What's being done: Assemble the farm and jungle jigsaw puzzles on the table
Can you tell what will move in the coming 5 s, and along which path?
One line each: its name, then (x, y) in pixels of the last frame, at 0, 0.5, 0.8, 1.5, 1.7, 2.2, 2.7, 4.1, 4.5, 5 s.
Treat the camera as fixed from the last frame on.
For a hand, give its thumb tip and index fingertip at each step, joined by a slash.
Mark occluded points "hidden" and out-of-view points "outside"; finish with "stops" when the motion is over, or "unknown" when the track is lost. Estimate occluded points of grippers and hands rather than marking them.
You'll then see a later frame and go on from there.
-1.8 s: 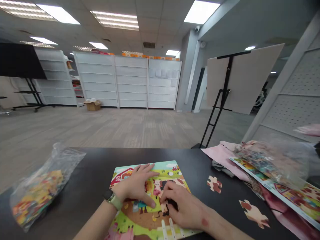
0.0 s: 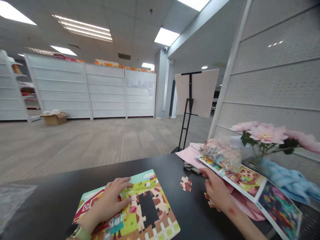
cream and brown cow belly puzzle piece: (210, 201) (213, 200) (198, 200) (146, 199) (146, 203) (151, 201) (149, 214) stops
brown-spotted cow back puzzle piece: (186, 184) (186, 184) (186, 184) (186, 184) (186, 184) (186, 184) (186, 184) (186, 190) (161, 191) (144, 201)
right hand: (206, 184)/(196, 174) (219, 207)/(210, 193) (203, 207)/(194, 197) (154, 209)/(149, 207) (154, 209)/(147, 203) (159, 211)/(153, 205) (157, 229)/(152, 224) (191, 192)/(183, 190) (166, 194)/(160, 191) (150, 204)/(145, 203)

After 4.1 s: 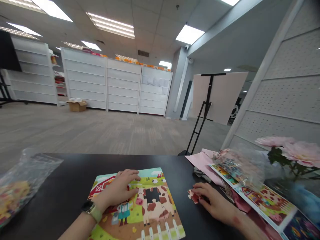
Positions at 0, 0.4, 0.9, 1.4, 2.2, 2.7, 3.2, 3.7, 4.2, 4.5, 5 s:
brown-spotted cow back puzzle piece: (194, 196) (168, 192) (150, 197) (150, 196) (153, 196) (152, 195) (152, 196) (152, 196) (151, 192) (154, 193) (150, 193)
left hand: (135, 190)/(141, 181) (135, 191)/(141, 181) (135, 191)/(141, 182) (138, 194)/(144, 186) (143, 202)/(148, 204) (143, 203)/(150, 204) (141, 200)/(151, 195) (142, 201)/(155, 190) (143, 202)/(156, 184) (140, 203)/(151, 196) (137, 202)/(156, 190)
right hand: (199, 200)/(191, 195) (174, 195)/(168, 191) (156, 201)/(151, 199) (158, 198)/(152, 200) (162, 193)/(156, 193) (161, 198)/(158, 200) (162, 200)/(155, 194) (161, 199)/(154, 193) (159, 195)/(154, 187) (161, 187)/(157, 186) (160, 206)/(156, 196)

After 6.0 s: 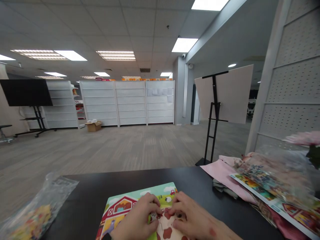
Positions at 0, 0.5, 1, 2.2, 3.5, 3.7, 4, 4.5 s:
farm jigsaw puzzle: (145, 219) (145, 219) (145, 219) outside (138, 216) stops
left hand: (154, 223)/(164, 217) (152, 231)/(165, 215) (153, 230)/(164, 215) outside unknown
right hand: (178, 225)/(168, 220) (178, 215)/(169, 218) (180, 216)/(172, 198) outside/(155, 222) (183, 212)/(179, 194) (175, 224)/(170, 197) (176, 223)/(168, 194) (174, 221)/(169, 197)

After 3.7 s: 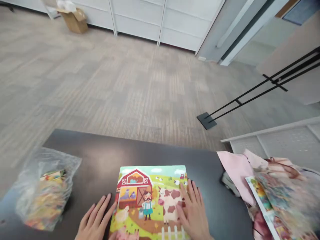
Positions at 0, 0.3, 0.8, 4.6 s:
clear plastic bag: (49, 189) (49, 189) (49, 189) (186, 218)
bunch of green-backed jungle puzzle pieces: (46, 199) (46, 199) (46, 199) (182, 231)
left hand: (113, 226)/(117, 204) (113, 228)/(120, 203) (113, 228)/(119, 205) (167, 219)/(166, 192)
right hand: (180, 202)/(181, 183) (181, 202)/(180, 182) (180, 203)/(180, 184) (216, 225)/(197, 198)

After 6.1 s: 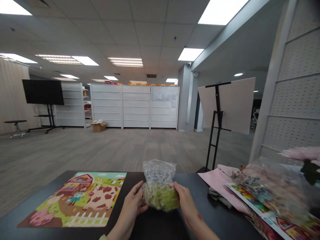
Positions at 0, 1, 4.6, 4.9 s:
clear plastic bag: (160, 185) (157, 183) (159, 198) (156, 207)
bunch of green-backed jungle puzzle pieces: (162, 197) (157, 194) (148, 206) (150, 215)
left hand: (147, 189)/(145, 184) (141, 184)/(139, 182) (141, 193)/(144, 190) (145, 193)/(147, 192)
right hand: (173, 183)/(167, 189) (175, 182)/(172, 189) (177, 182)/(177, 179) (157, 215)/(160, 189)

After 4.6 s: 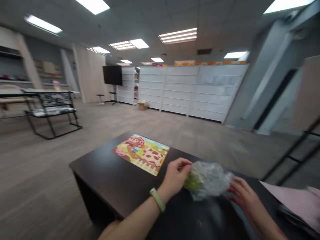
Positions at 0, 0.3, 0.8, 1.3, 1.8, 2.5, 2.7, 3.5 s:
clear plastic bag: (207, 180) (206, 187) (217, 183) (216, 178) (223, 180) (244, 182) (279, 181) (244, 177)
bunch of green-backed jungle puzzle pieces: (194, 181) (199, 189) (212, 187) (214, 207) (214, 211) (215, 210) (215, 210) (204, 212)
left hand: (192, 167)/(194, 166) (197, 169)/(198, 169) (212, 192)/(206, 169) (209, 185)/(207, 168) (214, 210)/(198, 163) (216, 216)/(206, 168) (211, 210)/(212, 180) (197, 236)/(206, 198)
right hand: (233, 177)/(231, 173) (206, 194)/(210, 174) (224, 178)/(220, 174) (212, 183)/(213, 175) (236, 179)/(225, 174) (269, 185)/(247, 177) (300, 188)/(277, 179) (264, 182)/(257, 180)

